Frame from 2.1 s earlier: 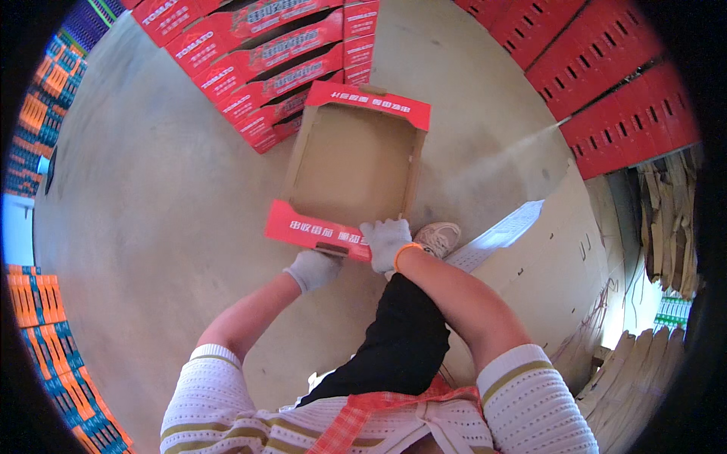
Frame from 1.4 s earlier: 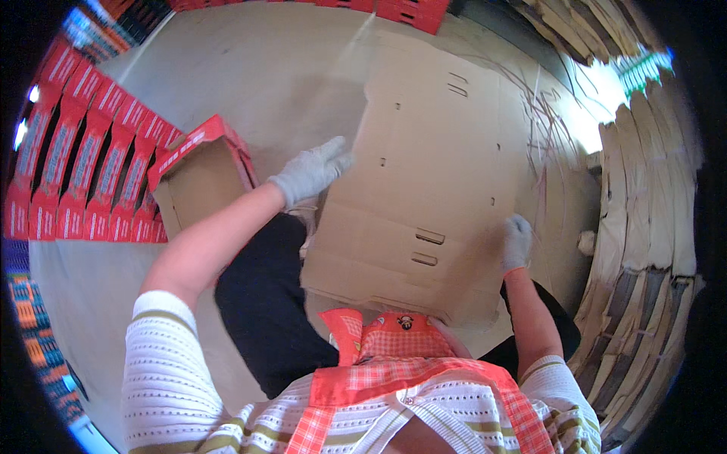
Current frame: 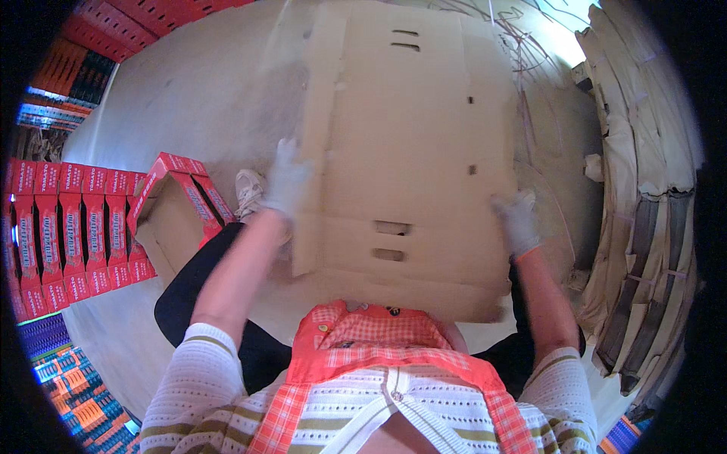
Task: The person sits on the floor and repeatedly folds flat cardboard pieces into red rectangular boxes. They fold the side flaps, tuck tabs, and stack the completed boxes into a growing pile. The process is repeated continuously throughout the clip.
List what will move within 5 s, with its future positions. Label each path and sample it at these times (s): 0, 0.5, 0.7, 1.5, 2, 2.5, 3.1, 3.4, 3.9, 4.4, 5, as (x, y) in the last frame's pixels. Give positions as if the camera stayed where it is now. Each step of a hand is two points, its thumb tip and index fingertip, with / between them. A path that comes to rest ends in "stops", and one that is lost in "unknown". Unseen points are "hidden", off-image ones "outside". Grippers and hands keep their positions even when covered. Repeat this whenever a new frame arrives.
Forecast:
red cardboard tomato box: (403, 153) (404, 166) (403, 158) (413, 165) (405, 253) (405, 168) (362, 191) (329, 221) (320, 213) (314, 233) (370, 210)
left hand: (323, 157)/(312, 139) (334, 162)/(306, 136) (382, 187)/(355, 152) (327, 207)/(342, 187) (335, 324)/(335, 307) (331, 201)/(314, 164) (411, 257)/(416, 258) (439, 329)/(439, 255) (475, 293)/(451, 188) (491, 299)/(464, 142) (326, 359)/(285, 332)
right hand: (490, 194)/(490, 181) (498, 194)/(494, 170) (437, 192)/(456, 162) (506, 171)/(507, 156) (445, 357)/(435, 333) (466, 205)/(491, 173) (475, 251)/(466, 159) (452, 149)/(470, 113) (540, 187)/(548, 183) (449, 185)/(454, 148) (478, 185)/(463, 180)

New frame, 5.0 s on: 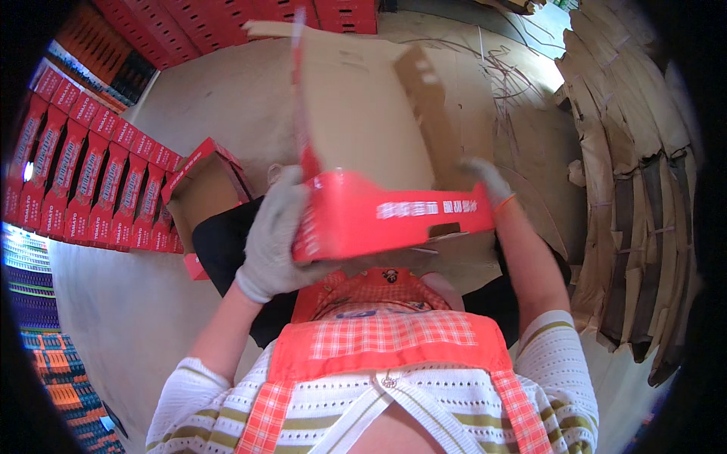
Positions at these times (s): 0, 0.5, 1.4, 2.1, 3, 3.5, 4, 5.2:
red cardboard tomato box: (381, 148) (432, 117) (398, 126) (413, 158) (408, 160) (411, 140) (353, 161) (390, 136)
left hand: (340, 271)/(322, 193) (492, 242)/(483, 156) (462, 262)/(450, 194) (337, 189)/(350, 179) (344, 185)/(333, 164) (415, 229)/(421, 228) (456, 204)/(428, 128) (322, 309)/(291, 226)
right hand: (460, 161)/(451, 164) (481, 179)/(486, 159) (403, 116)/(408, 112) (455, 240)/(454, 221) (456, 197)/(473, 175) (485, 150)/(464, 87) (459, 112)/(478, 84) (488, 131)/(474, 134)

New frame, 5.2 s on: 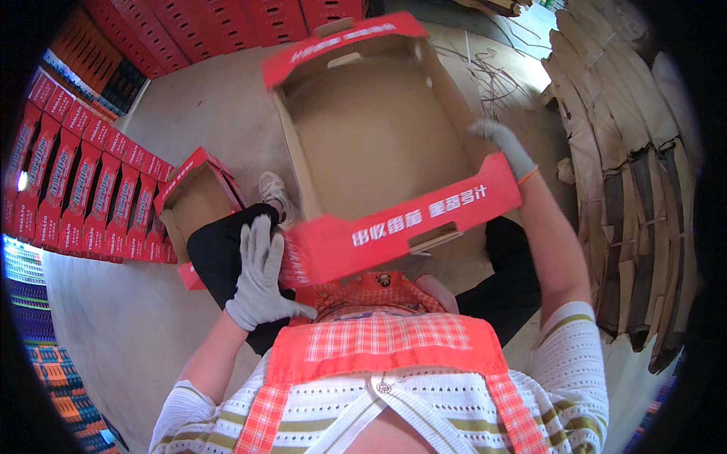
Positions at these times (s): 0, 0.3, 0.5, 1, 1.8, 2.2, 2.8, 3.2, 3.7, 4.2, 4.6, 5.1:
red cardboard tomato box: (381, 142) (437, 134) (442, 134) (431, 135) (339, 138) (193, 151) (189, 209) (181, 215) (193, 209) (191, 210) (184, 201) (184, 201)
red cardboard tomato box: (289, 124) (289, 124) (289, 124) (289, 124) (289, 124) (289, 124) (289, 124) (289, 124) (289, 124) (289, 124) (289, 124) (405, 145)
left hand: (319, 315)/(286, 232) (436, 255)/(461, 193) (487, 247)/(490, 173) (489, 262)/(463, 177) (206, 235)/(193, 222) (249, 270)/(233, 253) (249, 274)/(243, 263) (250, 279)/(239, 266) (248, 271)/(242, 265) (237, 266)/(232, 247) (295, 172)/(297, 158) (320, 146)/(317, 159)
right hand: (476, 133)/(463, 137) (468, 170)/(461, 173) (511, 170)/(512, 152) (428, 178)/(431, 174) (364, 206)/(363, 172) (240, 188)/(216, 152) (232, 246)/(220, 231) (215, 246)/(197, 234) (223, 243)/(206, 231) (233, 254)/(215, 242) (347, 157)/(350, 151) (477, 181)/(488, 183)

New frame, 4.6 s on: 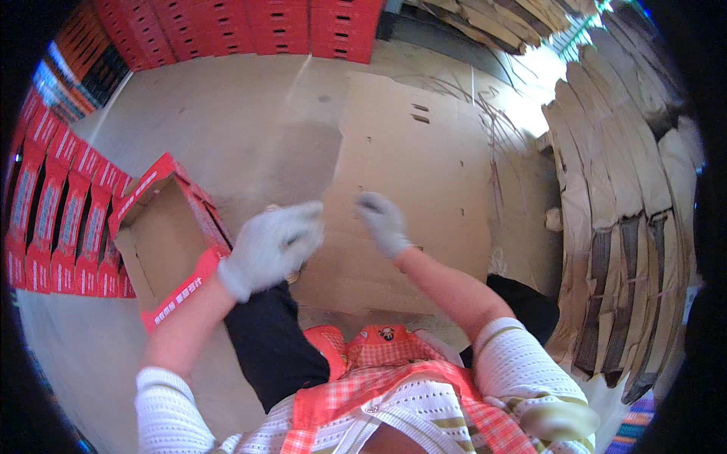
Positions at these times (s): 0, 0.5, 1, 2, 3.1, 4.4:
red cardboard tomato box: (409, 193) (408, 209) (410, 211) (413, 268) (396, 225) (374, 228)
left hand: (314, 245)/(312, 222) (318, 186)/(312, 199) (377, 200)/(357, 182) (375, 360)/(372, 330) (420, 290)/(431, 291) (474, 314)/(463, 236)
right hand: (355, 210)/(356, 202) (478, 236)/(485, 236) (423, 241)/(449, 218) (456, 370)/(449, 341) (476, 280)/(480, 217) (473, 212)/(467, 203)

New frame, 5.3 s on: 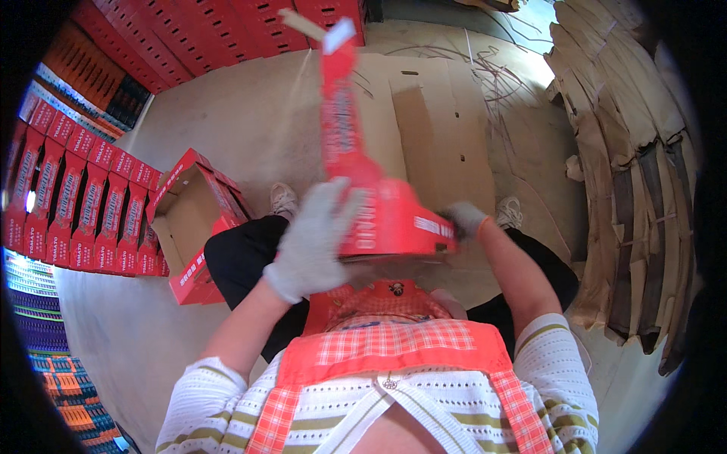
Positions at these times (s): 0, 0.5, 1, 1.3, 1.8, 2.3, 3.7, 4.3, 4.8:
red cardboard tomato box: (381, 170) (430, 134) (421, 138) (426, 132) (393, 124) (409, 168) (430, 155) (363, 174) (361, 180)
left hand: (361, 272)/(355, 199) (488, 250)/(449, 162) (489, 256)/(450, 169) (486, 260)/(454, 177) (445, 284)/(451, 249) (330, 197)/(347, 191) (365, 208)/(366, 201) (452, 227)/(427, 148) (456, 231)/(430, 153)
right hand: (438, 211)/(437, 213) (466, 207)/(478, 177) (440, 187)/(434, 176) (432, 172)/(410, 162) (414, 153)/(421, 141) (459, 250)/(454, 241) (499, 169)/(494, 155) (464, 135)/(478, 114) (460, 137)/(471, 139)

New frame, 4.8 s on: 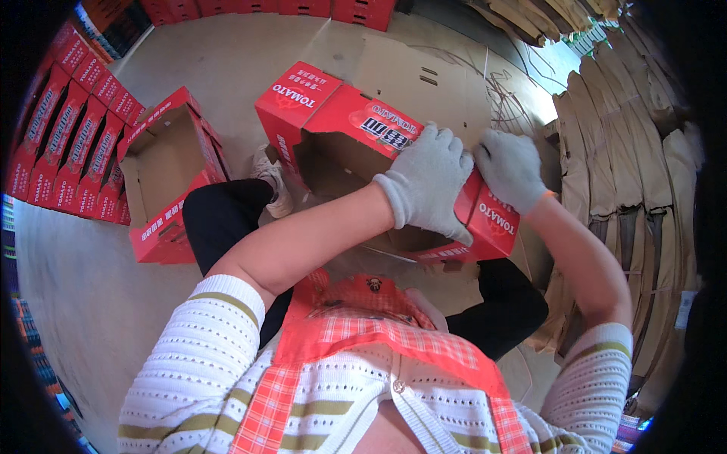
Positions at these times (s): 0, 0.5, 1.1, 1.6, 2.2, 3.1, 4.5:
red cardboard tomato box: (375, 165) (399, 163) (475, 163) (469, 164) (391, 130) (140, 166) (154, 147)
flat cardboard box blank: (420, 85) (420, 85) (420, 85) (420, 85) (420, 85) (420, 85) (429, 143)
left hand: (462, 239)/(454, 158) (405, 229)/(416, 162) (460, 283)/(500, 230) (487, 284)/(477, 198) (316, 200)/(310, 166) (206, 239)/(197, 229) (333, 132)/(336, 134)
right hand: (482, 152)/(489, 156) (452, 166)/(459, 121) (515, 197)/(508, 188) (480, 216)/(488, 208) (385, 210)/(394, 165) (184, 214)/(157, 178) (472, 202)/(474, 196)

